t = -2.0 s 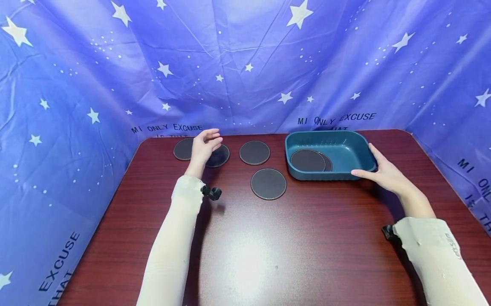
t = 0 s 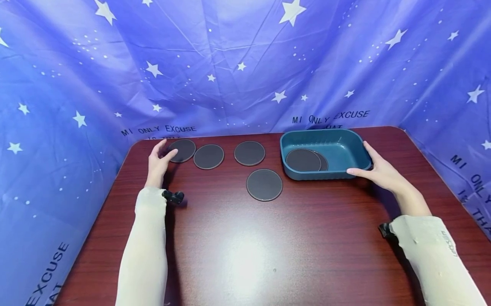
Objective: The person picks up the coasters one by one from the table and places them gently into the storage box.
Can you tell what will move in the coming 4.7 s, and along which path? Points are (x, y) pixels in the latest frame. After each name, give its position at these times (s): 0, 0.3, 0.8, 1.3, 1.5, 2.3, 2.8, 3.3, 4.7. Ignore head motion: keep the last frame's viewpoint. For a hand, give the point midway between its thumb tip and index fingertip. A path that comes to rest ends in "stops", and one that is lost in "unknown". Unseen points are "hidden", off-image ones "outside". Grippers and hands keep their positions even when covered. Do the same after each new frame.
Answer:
left hand: (172, 145) (171, 148) (179, 151) (180, 152) (180, 152) (174, 152) (173, 152) (168, 154) (179, 148)

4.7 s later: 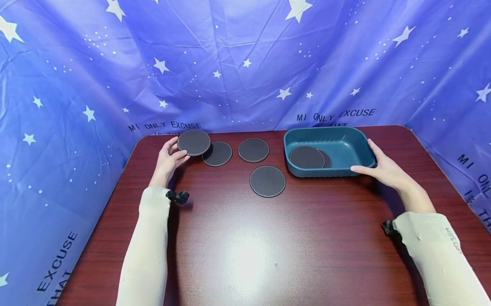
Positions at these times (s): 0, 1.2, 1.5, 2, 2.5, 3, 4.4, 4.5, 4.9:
round black coaster: (194, 142) (211, 138) (217, 138) (230, 139) (249, 139) (264, 141) (304, 153) (303, 154) (307, 159)
left hand: (184, 144) (200, 140) (206, 139) (219, 139) (237, 139) (254, 140) (298, 145) stops

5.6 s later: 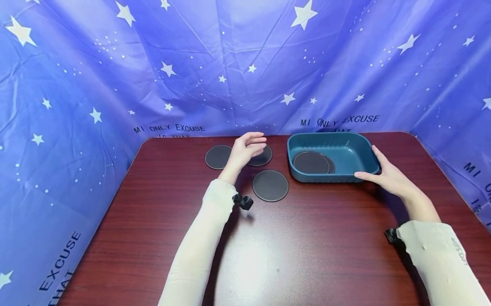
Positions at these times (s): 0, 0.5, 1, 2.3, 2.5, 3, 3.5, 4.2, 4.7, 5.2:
round black coaster: (220, 157) (220, 157) (220, 157) (224, 158) (224, 158) (221, 155) (221, 155) (220, 154) (225, 155) (232, 149)
left hand: (268, 139) (245, 138) (221, 140) (222, 158) (223, 157) (217, 155) (214, 154) (210, 151) (216, 150) (222, 144)

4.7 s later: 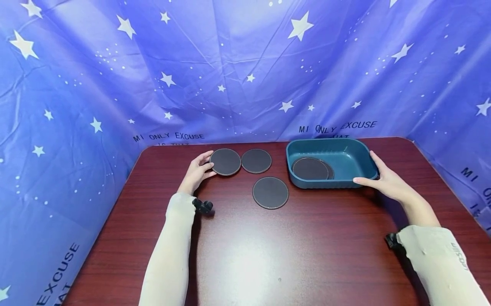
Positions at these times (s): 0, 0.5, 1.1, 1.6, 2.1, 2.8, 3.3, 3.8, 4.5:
round black coaster: (225, 162) (232, 155) (250, 155) (271, 157) (288, 161) (300, 162) (301, 165) (308, 170) (308, 170)
left hand: (215, 157) (221, 151) (239, 149) (260, 151) (278, 153) (294, 153) (295, 159) (295, 160) (285, 157)

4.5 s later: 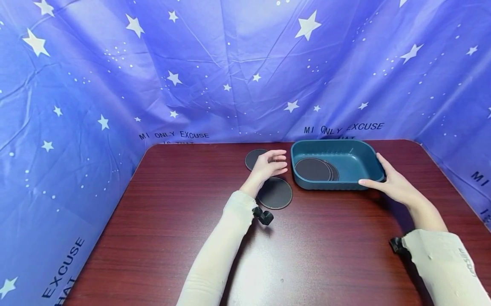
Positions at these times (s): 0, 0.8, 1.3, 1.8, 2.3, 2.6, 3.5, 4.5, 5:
round black coaster: (260, 161) (260, 161) (260, 161) (260, 161) (261, 161) (259, 159) (254, 157) (272, 148) (292, 151)
left hand: (290, 158) (265, 149) (253, 148) (256, 157) (259, 159) (258, 157) (247, 155) (263, 147) (284, 147)

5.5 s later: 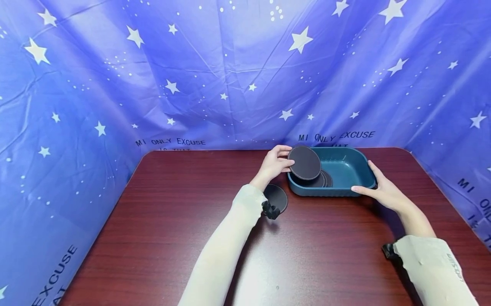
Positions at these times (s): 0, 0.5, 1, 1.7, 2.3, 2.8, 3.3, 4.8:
round black coaster: (305, 163) (310, 171) (312, 173) (314, 174) stops
left hand: (297, 156) (308, 160) (309, 161) (309, 161) (308, 161) (309, 160) (310, 159) (276, 171)

